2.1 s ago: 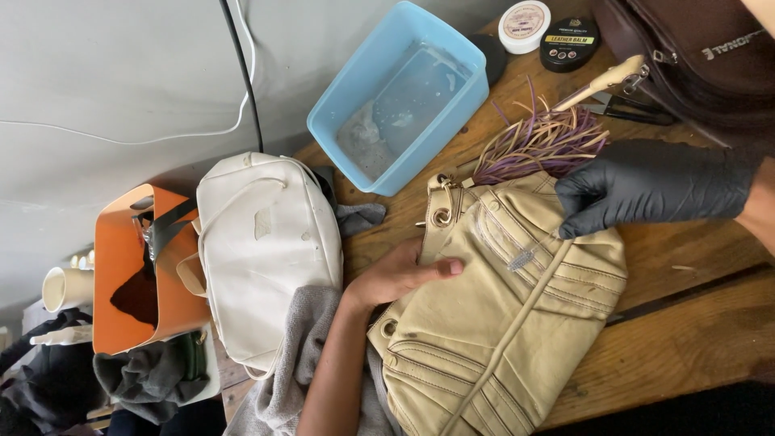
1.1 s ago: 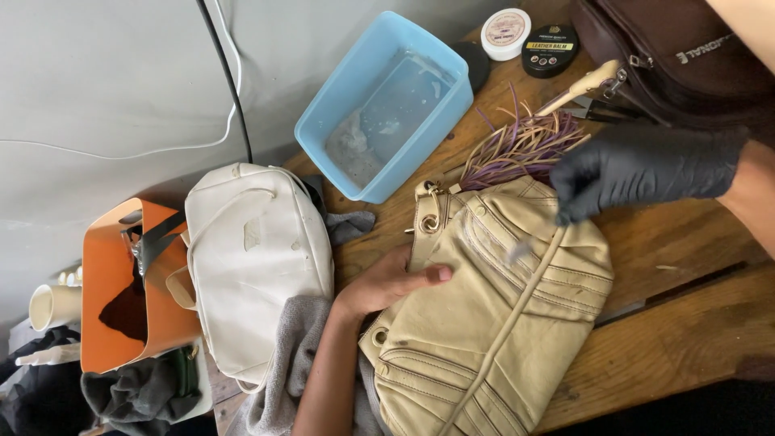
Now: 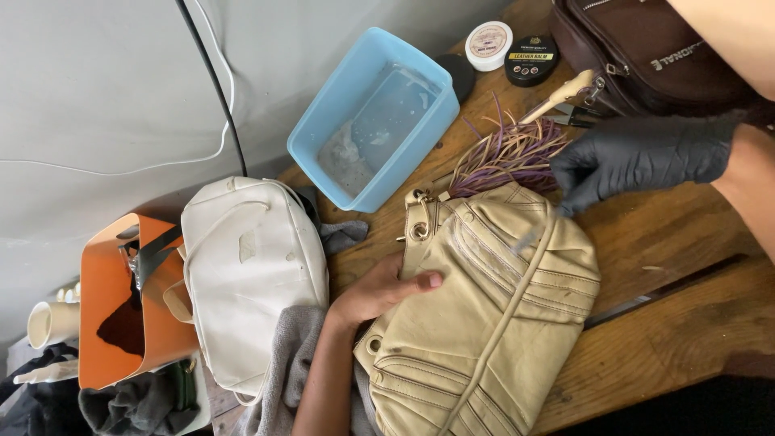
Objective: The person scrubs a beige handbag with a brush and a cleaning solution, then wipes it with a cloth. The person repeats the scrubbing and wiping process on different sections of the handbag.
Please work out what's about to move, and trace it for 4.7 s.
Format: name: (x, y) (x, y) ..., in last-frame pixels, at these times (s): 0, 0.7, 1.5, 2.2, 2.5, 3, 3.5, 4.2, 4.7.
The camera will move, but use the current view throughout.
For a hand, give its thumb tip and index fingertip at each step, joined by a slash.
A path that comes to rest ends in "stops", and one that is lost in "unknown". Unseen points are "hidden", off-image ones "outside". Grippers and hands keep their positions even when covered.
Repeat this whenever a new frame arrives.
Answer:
clear toothbrush: (544, 228) (544, 231) (348, 165) (546, 247) (524, 239) (516, 221) (513, 213) (550, 244) (548, 271)
beige leather handbag with tassel: (476, 317) (475, 320) (465, 324) (454, 344) (462, 336) (462, 335) (463, 330) (462, 342) (464, 335)
left hand: (443, 278)/(424, 283) (443, 279)/(425, 282) (433, 288)/(435, 285) (430, 292)/(401, 297) (439, 284)/(435, 290) (445, 281)/(436, 280) (443, 280)/(434, 279) (440, 290)/(418, 293) (438, 284)/(445, 278)
right hand: (562, 212)/(590, 201) (563, 219)/(591, 208) (339, 149)/(351, 144) (576, 279)/(562, 252) (551, 284)/(532, 241) (541, 272)/(530, 243) (535, 268)/(527, 244) (571, 299)/(556, 246) (569, 348)/(552, 279)

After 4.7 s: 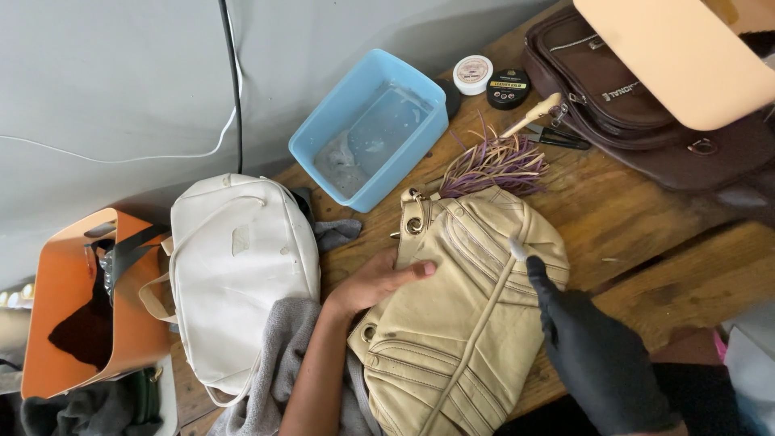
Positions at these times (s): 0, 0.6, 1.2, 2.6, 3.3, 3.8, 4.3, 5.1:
clear toothbrush: (527, 259) (520, 235) (508, 272) (529, 233) (500, 238) (478, 214) (508, 224) (522, 230)
left hand: (434, 266)/(436, 266) (435, 268)/(442, 257) (435, 267)/(441, 265) (435, 269)/(440, 257) (433, 269)/(403, 277) (432, 272)/(404, 281) (433, 268)/(440, 254) (446, 268)/(431, 270)
right hand: (546, 327)/(530, 266) (525, 280)/(523, 238) (511, 332)/(511, 278) (532, 275)/(532, 236) (513, 281)/(504, 242) (500, 252)/(483, 213) (527, 265)/(514, 229) (537, 269)/(525, 241)

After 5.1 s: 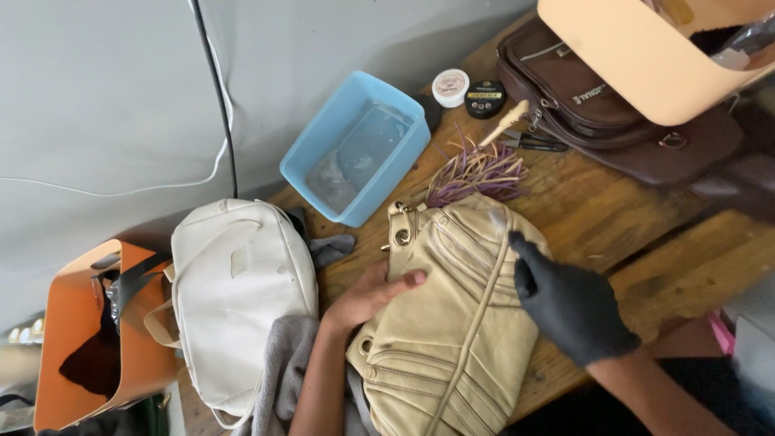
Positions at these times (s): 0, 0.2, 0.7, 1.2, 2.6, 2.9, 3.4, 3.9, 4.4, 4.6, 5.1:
clear toothbrush: (509, 231) (497, 280) (508, 254) (499, 253) (496, 214) (485, 230) (478, 224) (487, 195) (508, 208) (481, 252) (489, 238)
beige leather handbag with tassel: (446, 321) (447, 314) (447, 313) (444, 312) (446, 302) stops
left hand: (434, 272)/(422, 275) (423, 273)/(430, 259) (424, 272)/(405, 280) (420, 270)/(429, 260) (421, 267)/(395, 278) (424, 269)/(412, 279) (421, 268)/(404, 279) (418, 268)/(421, 278) (421, 267)/(426, 276) (421, 269)/(420, 278) (422, 268)/(402, 278)
right hand: (526, 268)/(512, 241) (516, 324)/(505, 285) (531, 300)/(516, 259) (524, 288)/(512, 252) (503, 216)/(513, 192) (490, 229)/(475, 225) (512, 216)/(487, 210) (523, 185)/(498, 175) (523, 196)/(531, 186) (493, 242)/(506, 228) (500, 227)/(507, 224)

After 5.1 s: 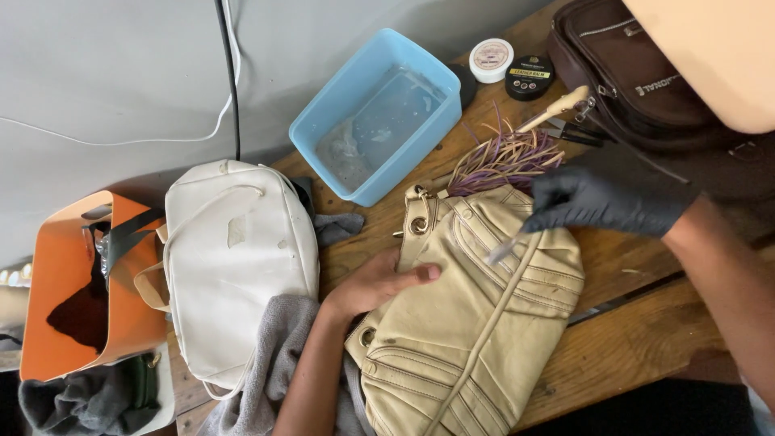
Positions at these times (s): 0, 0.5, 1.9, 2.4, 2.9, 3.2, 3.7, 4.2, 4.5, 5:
clear toothbrush: (516, 241) (542, 217) (517, 216) (488, 224) (498, 185) (477, 229) (466, 218) (468, 224) (453, 247) (443, 264)
beige leather handbag with tassel: (464, 315) (464, 314) (466, 320) (468, 324) (466, 322) (466, 321) (465, 320) (462, 324) (455, 324) (448, 334)
left hand: (440, 269)/(415, 276) (441, 270)/(406, 276) (442, 274)/(428, 283) (442, 275)/(444, 276) (443, 274)/(403, 280) (440, 272)/(429, 281) (439, 274)/(442, 274) (429, 287)/(437, 271) (428, 296)/(427, 284) (422, 299)/(439, 271)
right hand: (531, 231)/(539, 228) (563, 208)/(591, 196) (534, 212)/(556, 197) (504, 220)/(517, 211) (522, 188)/(542, 174) (499, 226)/(520, 217) (493, 217)/(512, 210) (502, 237)/(500, 203) (507, 279)/(465, 243) (489, 301)/(453, 262)

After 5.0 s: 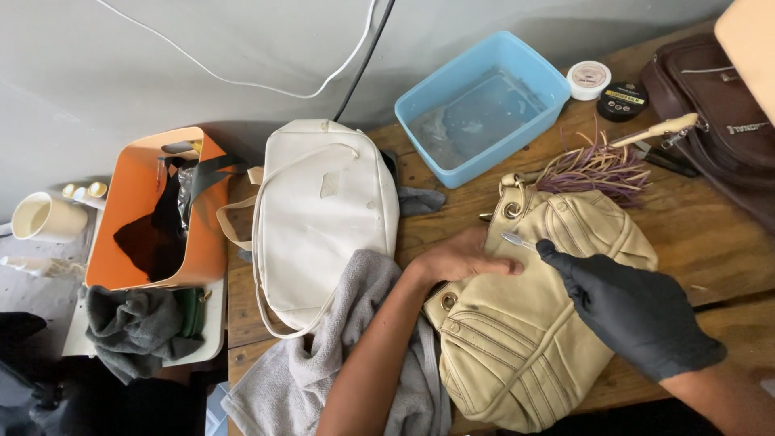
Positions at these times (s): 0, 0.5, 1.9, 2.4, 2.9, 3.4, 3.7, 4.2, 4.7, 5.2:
clear toothbrush: (533, 247) (522, 187) (605, 266) (619, 265) (602, 253) (615, 263) (628, 254) (625, 245) (622, 236) (620, 227)
beige leather handbag with tassel: (538, 308) (531, 312) (547, 303) (547, 307) (555, 305) (560, 306) (553, 311) (550, 296) (540, 294) (532, 298)
left hand: (523, 270)/(530, 252) (518, 270)/(515, 265) (530, 265)/(526, 251) (530, 270)/(515, 256) (538, 265)/(533, 251) (533, 268)/(522, 259) (530, 272)/(516, 270) (519, 265)/(518, 253) (511, 275)/(519, 259) (519, 261)/(529, 254)
right hand: (574, 287)/(544, 247) (558, 223)/(537, 189) (644, 320)/(625, 271) (657, 327)/(635, 276) (640, 296)/(622, 258) (649, 296)/(640, 278) (652, 297)/(639, 271) unknown

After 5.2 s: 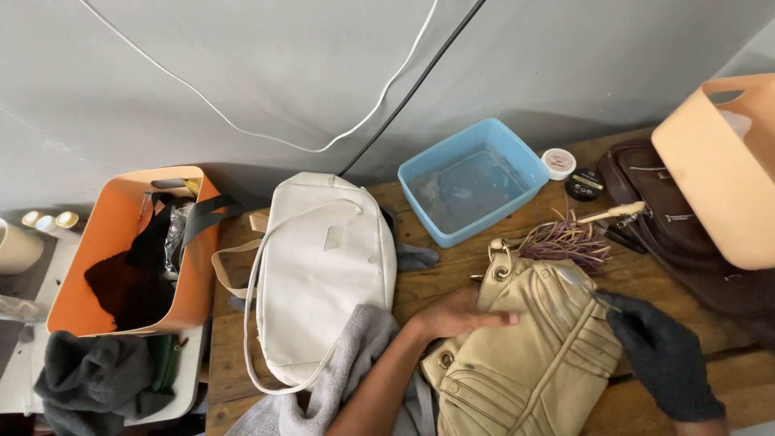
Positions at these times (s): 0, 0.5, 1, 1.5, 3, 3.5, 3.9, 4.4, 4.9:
clear toothbrush: (589, 291) (446, 181) (543, 232) (585, 319) (579, 294) (566, 285) (565, 280) (576, 341) (581, 344)
beige leather handbag with tassel: (526, 355) (523, 320) (538, 331) (551, 342) (544, 353) (538, 352) (542, 352) stops
left hand: (518, 321)/(519, 312) (514, 306)/(493, 309) (514, 303)/(509, 303) (540, 307)/(503, 298) (522, 316)/(490, 306) (519, 318)/(487, 312) stops
right hand: (611, 318)/(608, 300) (460, 181)/(452, 181) (585, 252)/(559, 232) (621, 342)/(606, 325) (609, 325)/(593, 299) (595, 318)/(582, 295) (588, 321)/(584, 286) (618, 368)/(597, 332) (623, 362)/(600, 330)

